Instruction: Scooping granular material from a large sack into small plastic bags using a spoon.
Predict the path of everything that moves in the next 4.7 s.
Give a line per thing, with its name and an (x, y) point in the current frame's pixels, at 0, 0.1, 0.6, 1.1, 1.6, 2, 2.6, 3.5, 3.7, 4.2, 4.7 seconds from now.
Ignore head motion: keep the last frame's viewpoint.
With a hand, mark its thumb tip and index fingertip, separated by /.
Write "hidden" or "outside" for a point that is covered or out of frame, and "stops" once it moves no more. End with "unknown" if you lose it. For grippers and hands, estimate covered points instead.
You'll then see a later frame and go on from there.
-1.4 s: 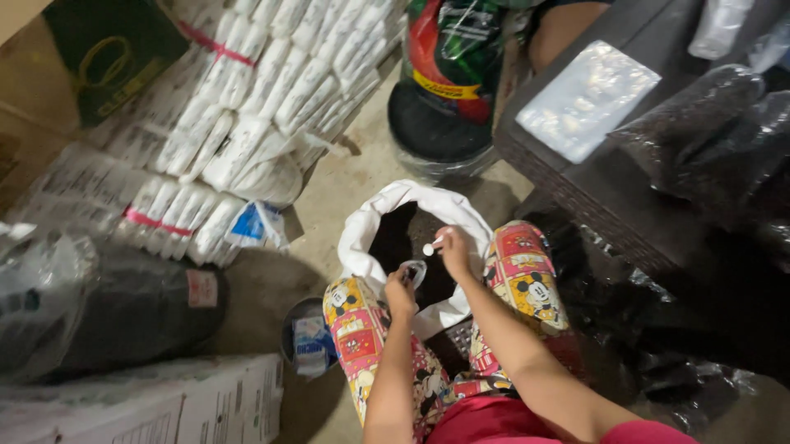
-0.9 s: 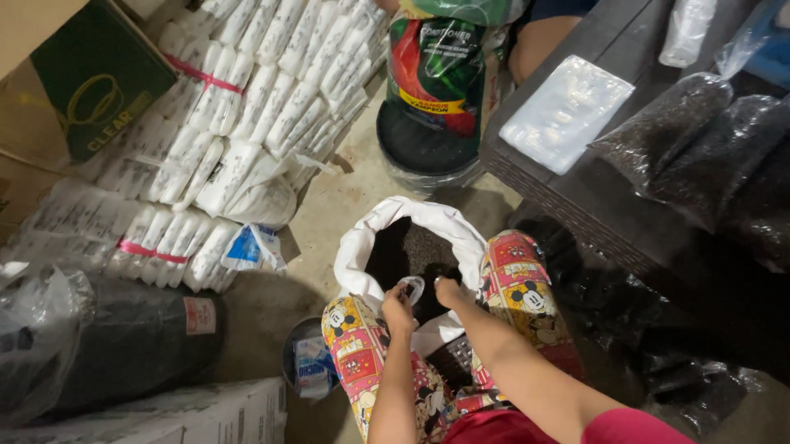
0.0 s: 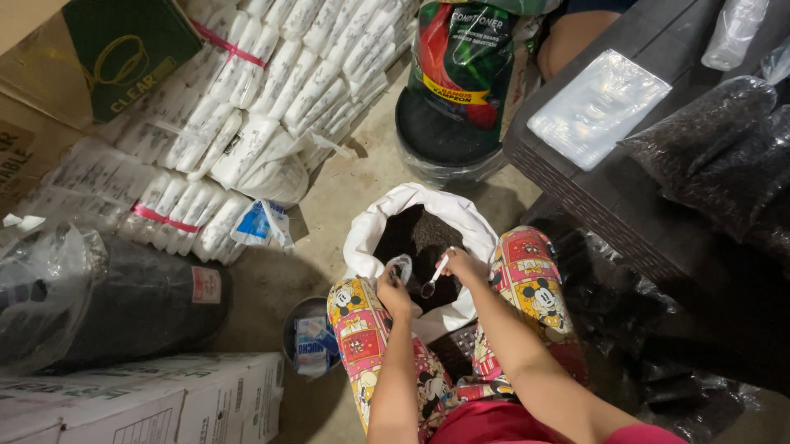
small white plastic spoon: (436, 275) (434, 270) (430, 260) (437, 265) (443, 270) (448, 274) (435, 258) (438, 251) (446, 267) (444, 257) (441, 249)
small clear plastic bag: (399, 270) (400, 268) (418, 273) (418, 273) (420, 272) (411, 268) (418, 270) (408, 254) (407, 256) (393, 253) (393, 251)
left hand: (397, 276)/(393, 261) (397, 275)/(394, 260) (418, 278)/(413, 260) (411, 274)/(411, 260) (413, 276)/(414, 263) (405, 273)/(405, 260) (416, 276)/(414, 259) (405, 262)/(401, 248) (404, 262)/(399, 248) (391, 260)/(384, 247) (390, 258)/(384, 246)
right hand: (448, 249)/(441, 257) (447, 243)/(439, 251) (450, 234)/(444, 241) (439, 247)/(441, 247) (457, 282)/(457, 278) (455, 255)/(449, 263) (453, 233)/(445, 240) (439, 243)/(437, 248) (446, 252)/(444, 260) (459, 234)/(450, 240) (461, 222)/(451, 230)

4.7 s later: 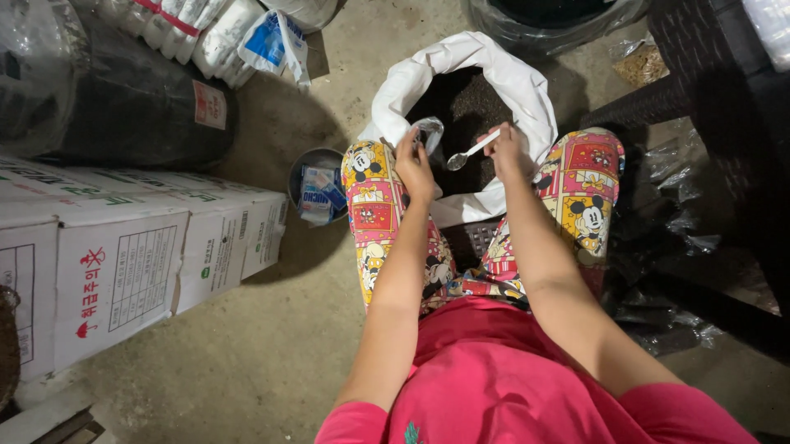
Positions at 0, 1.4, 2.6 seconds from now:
small clear plastic bag: (427, 136) (447, 153) (438, 154)
left hand: (422, 143)/(420, 126) (444, 160)/(447, 148) (435, 164)/(435, 145)
right hand: (509, 122)/(493, 129) (462, 144)/(464, 145) (470, 171)/(472, 175)

